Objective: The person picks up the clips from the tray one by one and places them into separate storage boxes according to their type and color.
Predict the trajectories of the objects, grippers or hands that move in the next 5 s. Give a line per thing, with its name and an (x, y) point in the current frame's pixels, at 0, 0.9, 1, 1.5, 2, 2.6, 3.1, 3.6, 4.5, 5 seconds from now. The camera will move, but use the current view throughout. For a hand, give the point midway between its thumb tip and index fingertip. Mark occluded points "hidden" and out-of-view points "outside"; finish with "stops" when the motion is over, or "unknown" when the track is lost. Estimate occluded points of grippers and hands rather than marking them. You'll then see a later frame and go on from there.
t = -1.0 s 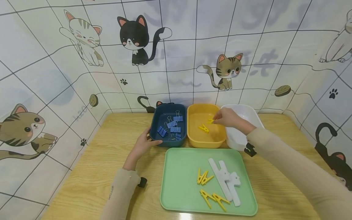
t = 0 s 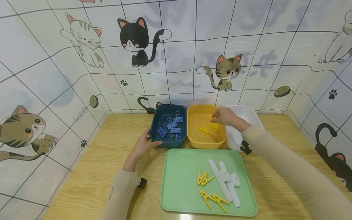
yellow clothespin: (206, 180) (206, 180) (206, 180) (206, 180) (206, 180) (206, 180) (206, 180) (205, 179) (205, 175) (205, 169)
right hand: (215, 119) (218, 134) (217, 137) (215, 147) (214, 159) (211, 172) (210, 177) (210, 178) (210, 172) (210, 166)

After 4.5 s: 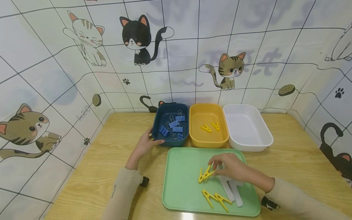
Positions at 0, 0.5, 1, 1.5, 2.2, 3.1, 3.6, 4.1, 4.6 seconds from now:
yellow clothespin: (207, 174) (208, 169) (207, 160) (208, 150) (209, 138) (211, 126) (211, 121) (210, 117) (211, 115)
right hand: (212, 171) (212, 166) (212, 158) (214, 149) (215, 138) (216, 126) (217, 121) (217, 118) (217, 116)

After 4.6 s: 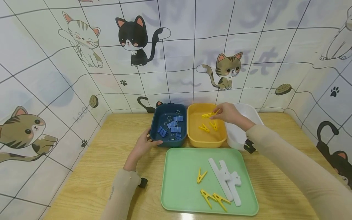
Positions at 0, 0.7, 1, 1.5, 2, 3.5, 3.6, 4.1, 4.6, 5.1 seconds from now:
yellow clothespin: (208, 115) (214, 129) stops
right hand: (215, 116) (214, 117) (214, 120) (213, 128) (213, 135) (204, 156) (204, 158) (201, 166) (202, 173) (202, 174)

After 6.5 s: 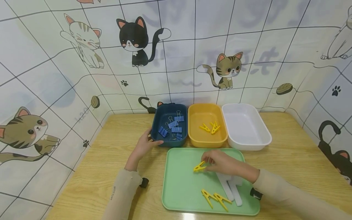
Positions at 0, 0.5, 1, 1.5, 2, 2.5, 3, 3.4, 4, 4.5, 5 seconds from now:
yellow clothespin: (200, 167) (201, 161) (200, 155) (201, 148) (204, 140) (206, 133) (207, 129) (207, 126) (208, 122) (207, 120) (207, 118)
right hand: (204, 167) (206, 161) (206, 155) (207, 150) (210, 143) (212, 136) (213, 131) (213, 128) (213, 123) (213, 121) (212, 119)

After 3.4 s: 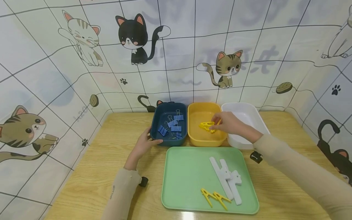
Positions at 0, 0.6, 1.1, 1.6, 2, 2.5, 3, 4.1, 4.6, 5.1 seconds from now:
yellow clothespin: (207, 124) (208, 121) (207, 118) (207, 116) (207, 115) (205, 132) stops
right hand: (213, 126) (213, 122) (213, 119) (212, 118) (212, 116) (212, 117) (212, 122) (214, 152) (216, 167) (219, 185)

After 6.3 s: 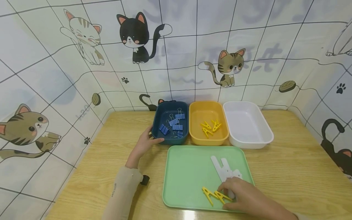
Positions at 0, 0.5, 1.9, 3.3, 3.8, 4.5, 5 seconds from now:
yellow clothespin: (221, 196) (220, 196) (220, 185) (222, 163) (221, 154) (221, 141) (220, 133)
right hand: (222, 203) (222, 201) (223, 190) (224, 167) (223, 157) (225, 145) (223, 136)

